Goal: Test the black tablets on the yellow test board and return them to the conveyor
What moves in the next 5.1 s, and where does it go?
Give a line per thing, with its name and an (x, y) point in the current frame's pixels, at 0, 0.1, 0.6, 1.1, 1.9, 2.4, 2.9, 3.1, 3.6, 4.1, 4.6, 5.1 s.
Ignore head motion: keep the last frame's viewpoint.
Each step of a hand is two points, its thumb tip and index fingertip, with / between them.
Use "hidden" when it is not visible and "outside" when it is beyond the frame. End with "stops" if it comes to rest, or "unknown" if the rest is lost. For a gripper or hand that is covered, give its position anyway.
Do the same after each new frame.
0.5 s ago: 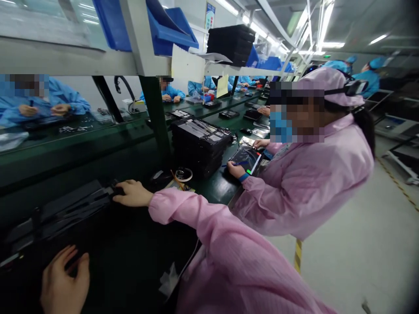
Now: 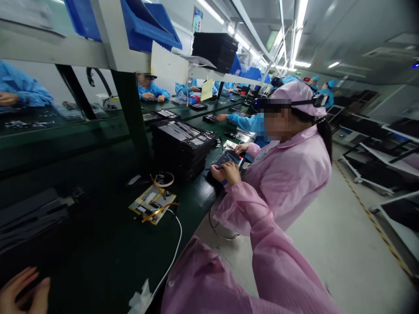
blue pen: hidden hidden hidden (119, 217) (88, 175) (99, 167) (109, 178) (94, 164) (91, 178) (98, 174) (103, 175) (97, 179)
black tablet: (33, 218) (33, 218) (33, 218) (33, 218) (10, 224) (9, 224) outside outside outside outside (2, 221) outside

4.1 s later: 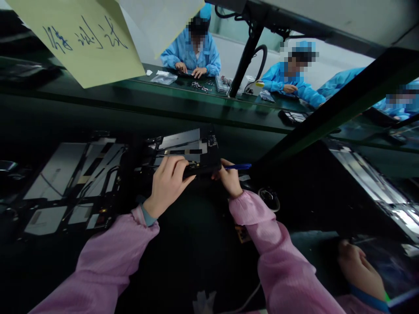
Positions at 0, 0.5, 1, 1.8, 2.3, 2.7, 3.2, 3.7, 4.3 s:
blue pen: (234, 167) (234, 169) (229, 169) (228, 174) (242, 168) (226, 173) (223, 172) (232, 175) (208, 143)
black tablet: (181, 151) (176, 159) (178, 153) (176, 160) (177, 155) (176, 153) (176, 153) (177, 160) (167, 163)
left hand: (193, 172)/(190, 166) (199, 186)/(197, 172) (195, 178)/(191, 166) (197, 185)/(197, 172) (197, 182)/(195, 168) (196, 179)/(193, 165) (196, 179)/(193, 165) (198, 188)/(198, 174) (115, 229)/(104, 212)
right hand: (215, 161)/(215, 169) (221, 167)/(218, 165) (208, 172)/(210, 173) (217, 172)/(213, 169) (224, 168)/(220, 166) (206, 177)/(209, 177) (206, 177)/(207, 178) (216, 177)/(215, 176) (162, 142)/(173, 148)

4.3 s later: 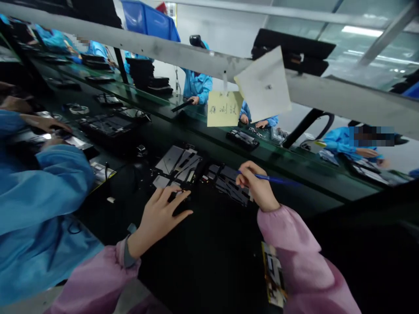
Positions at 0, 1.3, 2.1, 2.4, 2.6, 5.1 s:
blue pen: (270, 179) (214, 142) (225, 139) (213, 144) (212, 145) (209, 149)
stack of black tablets: (175, 169) (173, 168) (169, 163) (167, 165) stops
left hand: (188, 208)/(189, 194) (172, 193)/(178, 190) (159, 183)/(161, 169) (156, 182)/(154, 167) (157, 182)/(156, 170) (153, 180)/(143, 168)
right hand: (239, 167)/(241, 173) (199, 145)/(202, 152) (209, 139)/(207, 145) (201, 149)/(201, 154) (200, 149)/(201, 154) (199, 154)/(201, 157)

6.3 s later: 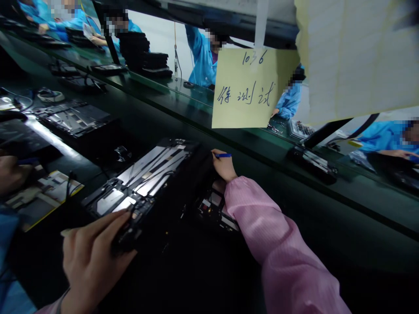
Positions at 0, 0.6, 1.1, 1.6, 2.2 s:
blue pen: (223, 155) (219, 154) (226, 154) (212, 161) (216, 161)
left hand: (135, 229)/(124, 213) (141, 238)/(139, 230) (127, 221)/(99, 198) unknown
right hand: (210, 155)/(207, 158) (207, 152)/(206, 159) (209, 151)/(206, 156) (199, 167)/(201, 169) (207, 164)/(203, 164)

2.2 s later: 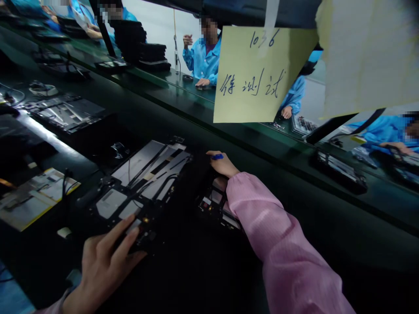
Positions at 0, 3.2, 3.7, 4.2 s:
blue pen: (217, 157) (212, 159) (229, 142) hidden
right hand: (208, 160)/(204, 160) (203, 165)/(202, 168) (217, 143)/(215, 145) unknown

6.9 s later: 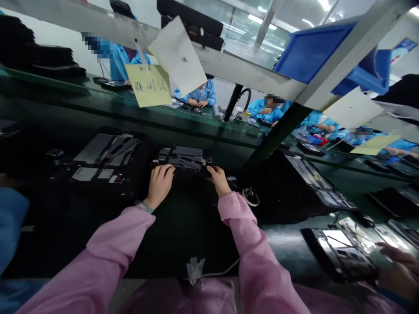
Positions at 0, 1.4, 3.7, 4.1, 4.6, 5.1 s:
black tablet: (182, 160) (179, 224) (199, 210) stops
white cable: (228, 270) (228, 270) (228, 270) (228, 270) (223, 275) (248, 283)
left hand: (172, 176)/(176, 170) (163, 248)/(155, 220) (165, 234)/(165, 219) (227, 211)/(226, 212) (223, 206)/(224, 204) (225, 208)/(230, 203)
right hand: (208, 167)/(207, 167) (215, 223)/(207, 217) (226, 212)/(221, 210) (238, 210)/(233, 211) (230, 244)/(226, 235) (272, 262)/(263, 251)

